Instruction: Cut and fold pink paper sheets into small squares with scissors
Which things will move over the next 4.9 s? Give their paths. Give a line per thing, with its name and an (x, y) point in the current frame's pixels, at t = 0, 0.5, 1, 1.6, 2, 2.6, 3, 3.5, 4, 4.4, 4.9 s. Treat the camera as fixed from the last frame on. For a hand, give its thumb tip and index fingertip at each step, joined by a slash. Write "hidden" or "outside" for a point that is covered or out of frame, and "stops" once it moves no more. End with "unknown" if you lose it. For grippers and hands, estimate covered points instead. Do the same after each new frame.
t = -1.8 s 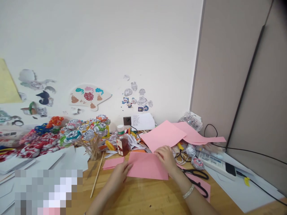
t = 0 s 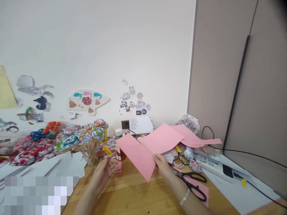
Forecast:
creased pink paper sheet: (138, 155) (125, 159) (129, 162) (137, 165) (131, 161) (129, 160) (126, 164) (126, 162) (123, 162) (122, 138) (126, 136)
black-handled scissors: (185, 179) (185, 179) (185, 179) (185, 179) (185, 179) (185, 179) (182, 181) (179, 181) (158, 178) (137, 173) (139, 167)
left hand: (110, 156)/(117, 153) (131, 170)/(135, 162) (138, 172)/(135, 165) (134, 167)/(132, 158) (128, 164)/(125, 157) (123, 160)/(124, 155) (118, 163)/(115, 156) (113, 165)/(112, 155) (108, 166)/(113, 158) (109, 145)/(112, 135) (113, 141)/(111, 126)
right hand: (153, 155)/(152, 164) (139, 179)/(137, 166) (136, 184)/(139, 189) (136, 177)/(137, 176) (144, 165)/(146, 173) (185, 175)/(181, 174) (189, 178)/(188, 178) (196, 191)/(185, 182) (163, 187)/(159, 177) (145, 190)/(140, 184) unknown

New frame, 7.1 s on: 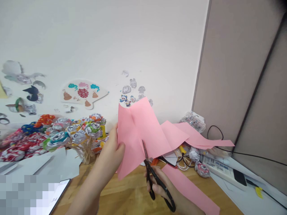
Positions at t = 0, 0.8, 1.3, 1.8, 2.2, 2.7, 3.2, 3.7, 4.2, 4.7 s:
creased pink paper sheet: (137, 135) (136, 134) (136, 134) (136, 135) (137, 132) (138, 132) (137, 133) (135, 135) (141, 135) (146, 139)
black-handled scissors: (149, 168) (149, 167) (150, 167) (150, 167) (151, 165) (152, 165) (151, 165) (152, 164) (155, 161) (160, 162)
left hand: (123, 141)/(120, 121) (123, 141)/(120, 120) (123, 141)/(121, 120) (122, 141)/(121, 120) (128, 139)/(122, 119) (127, 139)/(124, 119) (127, 139)/(124, 119) (128, 139)/(125, 119) (133, 138)/(126, 119) (138, 143)/(133, 124)
right hand: (152, 188)/(146, 175) (151, 184)/(148, 176) (150, 183)/(148, 175) (149, 183)/(149, 178) (152, 180)/(151, 177) (153, 180)/(152, 176) (152, 179)/(151, 178) (152, 179)/(152, 178) (165, 173)/(149, 174) (161, 173)/(154, 174)

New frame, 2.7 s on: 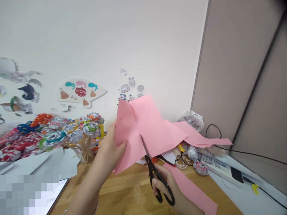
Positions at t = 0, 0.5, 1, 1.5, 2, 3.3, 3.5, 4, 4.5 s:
creased pink paper sheet: (136, 131) (136, 132) (133, 134) (139, 134) (144, 138) (145, 138) (144, 138) (144, 138) (141, 137)
black-handled scissors: (150, 164) (149, 164) (150, 163) (153, 160) (158, 161) (158, 163) (158, 163) (158, 162) (158, 159)
left hand: (125, 139)/(122, 118) (125, 138)/(122, 118) (126, 138)/(123, 118) (131, 137)/(124, 118) (136, 142)/(131, 123) (137, 142)/(132, 123) (137, 142)/(131, 123) (137, 142)/(131, 123) (136, 140)/(130, 126)
right hand: (152, 179)/(150, 175) (150, 178)/(150, 177) (151, 178)/(150, 176) (163, 172)/(147, 173) (160, 172)/(152, 173) (156, 169)/(156, 172) (156, 169)/(156, 173) (155, 169)/(156, 173) (162, 167)/(153, 172)

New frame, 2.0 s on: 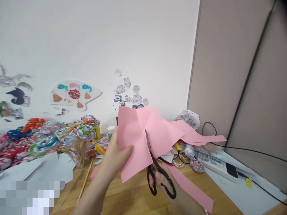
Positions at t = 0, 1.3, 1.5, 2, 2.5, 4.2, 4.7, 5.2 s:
creased pink paper sheet: (139, 139) (140, 139) (139, 139) (139, 140) (137, 138) (145, 161) stops
left hand: (131, 143)/(126, 124) (132, 144)/(127, 125) (132, 143)/(126, 125) (132, 143)/(126, 124) (131, 141)/(125, 127) (138, 145)/(138, 142) stops

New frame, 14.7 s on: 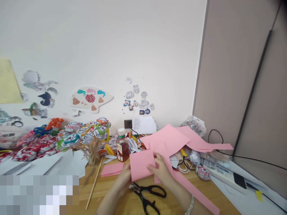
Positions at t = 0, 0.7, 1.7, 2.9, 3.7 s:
creased pink paper sheet: (143, 164) (146, 166) (148, 167) (150, 171) (152, 168)
left hand: (143, 166)/(144, 157) (144, 164)/(148, 160) (139, 160)/(140, 161) (145, 165)/(145, 163) (153, 177)/(150, 178)
right hand: (147, 167)/(146, 164) (152, 163)/(154, 155) (154, 160)/(160, 166) (157, 158)/(161, 165) (159, 156)/(162, 164)

